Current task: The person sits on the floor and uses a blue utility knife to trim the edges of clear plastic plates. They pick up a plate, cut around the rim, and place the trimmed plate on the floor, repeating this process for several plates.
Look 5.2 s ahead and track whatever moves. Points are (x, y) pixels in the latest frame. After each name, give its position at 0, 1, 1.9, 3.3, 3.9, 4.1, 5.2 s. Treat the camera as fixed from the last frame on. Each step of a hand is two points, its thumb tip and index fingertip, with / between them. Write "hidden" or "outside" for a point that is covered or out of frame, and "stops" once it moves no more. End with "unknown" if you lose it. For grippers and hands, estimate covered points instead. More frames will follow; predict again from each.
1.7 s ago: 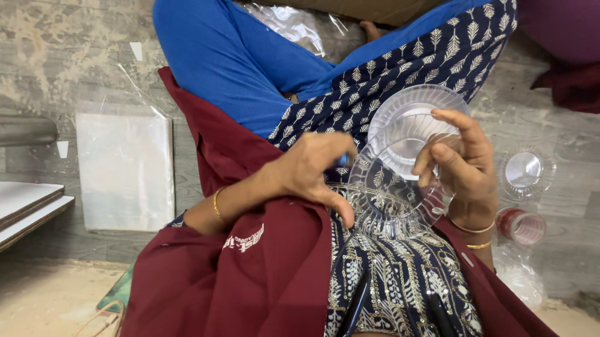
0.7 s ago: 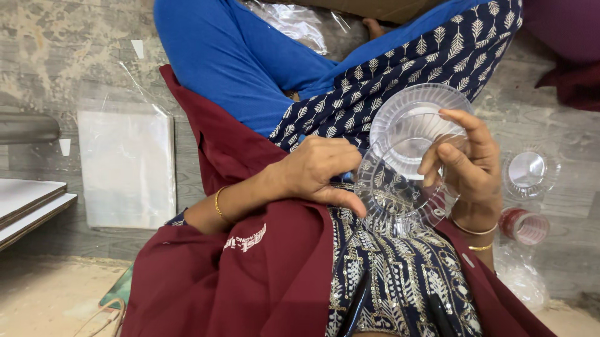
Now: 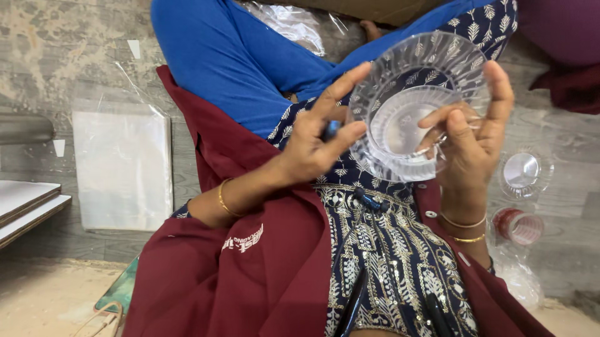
clear plastic plate: (420, 106) (394, 173) (393, 178) (394, 172) (396, 174) (402, 171) (399, 99)
blue utility knife: (331, 128) (340, 140) (333, 158) (346, 137) (345, 142) (339, 165) (316, 105)
left hand: (357, 126)/(354, 71) (342, 210)/(341, 143) (337, 201)/(338, 151) (338, 199)/(350, 137) (345, 202)/(350, 142) (350, 204)/(347, 157) (345, 105)/(348, 59)
right hand: (455, 112)/(487, 68) (427, 150)/(435, 110) (421, 151)/(424, 113) (424, 148)/(423, 107) (427, 150)/(427, 110) (431, 149)/(434, 109) (442, 114)/(471, 57)

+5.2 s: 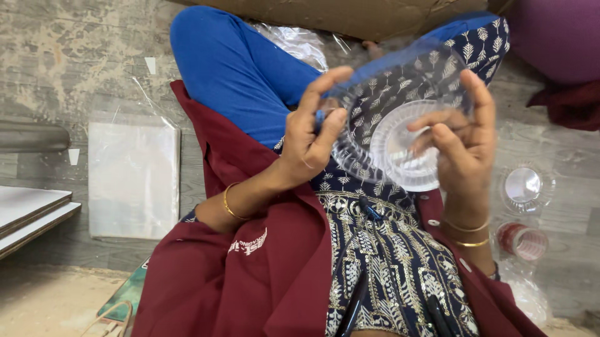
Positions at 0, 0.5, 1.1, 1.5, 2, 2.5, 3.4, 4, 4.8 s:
clear plastic plate: (398, 112) (409, 151) (388, 180) (397, 168) (406, 160) (408, 154) (412, 149) (414, 146) (427, 153)
blue utility knife: (320, 117) (319, 106) (334, 138) (342, 154) (338, 150) (344, 166) (346, 162) (348, 162) (230, 67)
left hand: (347, 117)/(350, 75) (332, 113)/(341, 82) (341, 158)/(345, 161) (356, 212)/(348, 150) (361, 211)/(345, 153) (370, 209)/(347, 161) (372, 196)/(349, 159) (372, 194)/(349, 160) (238, 67)/(224, 59)
right hand: (440, 126)/(466, 74) (442, 140)/(459, 97) (422, 164)/(432, 128) (427, 159)/(441, 124) (435, 155)/(453, 120) (437, 150)/(457, 120) (441, 147)/(463, 115) (442, 145)/(463, 113) (456, 152)/(473, 138)

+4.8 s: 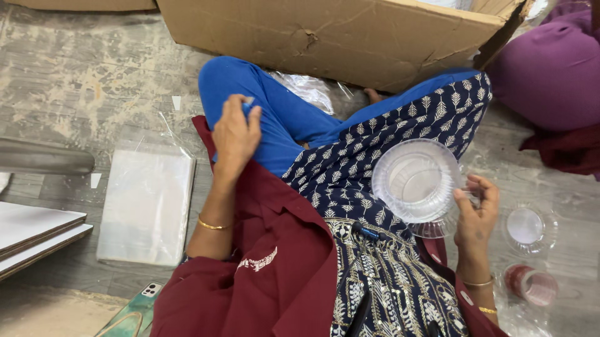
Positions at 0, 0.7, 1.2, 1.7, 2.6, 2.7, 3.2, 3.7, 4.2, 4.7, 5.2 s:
stack of clear plastic plates: (415, 180) (415, 184) (418, 177) (431, 176) (412, 187) stops
blue utility knife: (247, 107) (197, 138) (199, 158) stops
left hand: (254, 107)/(242, 100) (203, 123)/(186, 125) (305, 106)/(305, 91) (404, 177)/(412, 127) (391, 166)/(406, 144) (391, 167)/(406, 145) (392, 168)/(403, 145) (392, 168)/(404, 144) (390, 168)/(402, 145) stops
right hand: (456, 192)/(471, 178) (433, 189)/(450, 167) (445, 179)/(461, 161) (453, 185)/(492, 170) (430, 180)/(457, 173) (432, 180)/(455, 175) (428, 181)/(454, 175) (428, 181)/(454, 174) (427, 182)/(451, 176) stops

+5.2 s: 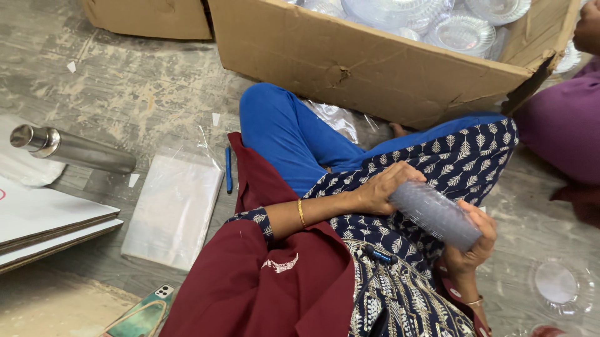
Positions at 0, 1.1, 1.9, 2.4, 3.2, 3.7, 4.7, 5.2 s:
stack of clear plastic plates: (435, 215) (445, 213) (467, 212) (463, 220) (446, 227) (441, 229) (445, 226) (439, 224)
left hand: (409, 203)/(421, 178) (416, 203)/(431, 178) (436, 209)/(443, 186) (436, 237)/(458, 214) (431, 254)/(462, 196) (421, 248)/(448, 187) (428, 248)/(455, 196) (434, 225)/(450, 203)
right hand: (447, 222)/(472, 215) (455, 216)/(481, 215) (469, 221)/(513, 215) (482, 230)/(509, 212) (457, 232)/(478, 192) (454, 235)/(465, 207) (459, 233)/(469, 209) (459, 228)/(469, 204)

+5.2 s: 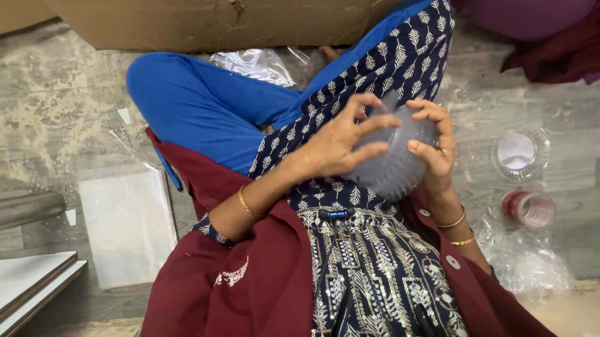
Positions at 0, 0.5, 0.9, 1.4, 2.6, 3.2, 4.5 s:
left hand: (386, 154)/(396, 125) (388, 176)/(386, 119) (385, 176)/(383, 119) (385, 171)/(383, 115) (393, 182)/(389, 131) (384, 165)/(398, 137) (393, 181)/(389, 134)
right hand: (411, 147)/(416, 118) (404, 137)/(413, 101) (408, 140)/(418, 108) (412, 141)/(413, 117) (417, 145)/(426, 112) (412, 142)/(419, 117) (418, 145)/(434, 111)

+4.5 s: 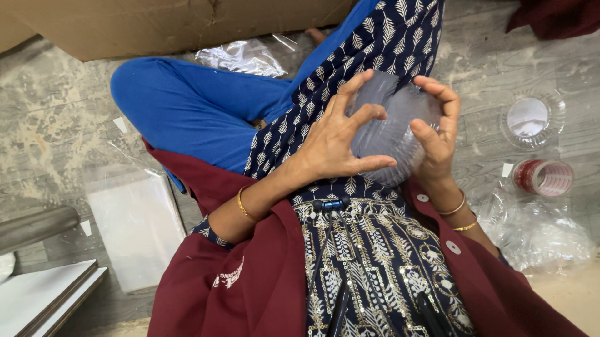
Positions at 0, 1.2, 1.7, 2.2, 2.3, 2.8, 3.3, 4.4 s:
stack of clear plastic plates: (394, 128) (388, 125) (390, 126) (396, 129) (396, 130) (391, 131) (379, 125) (308, 107)
left hand: (390, 164)/(382, 115) (392, 166)/(381, 116) (390, 164)/(379, 114) (393, 166)/(384, 117) (393, 167)/(384, 119) (396, 170)/(394, 108) (380, 164)/(389, 97) (291, 95)/(290, 70)
right hand: (413, 124)/(428, 86) (409, 121)/(430, 90) (418, 124)/(432, 92) (423, 129)/(426, 93) (422, 131)/(421, 96) (412, 132)/(413, 95) (411, 109)/(398, 79) (325, 87)/(329, 54)

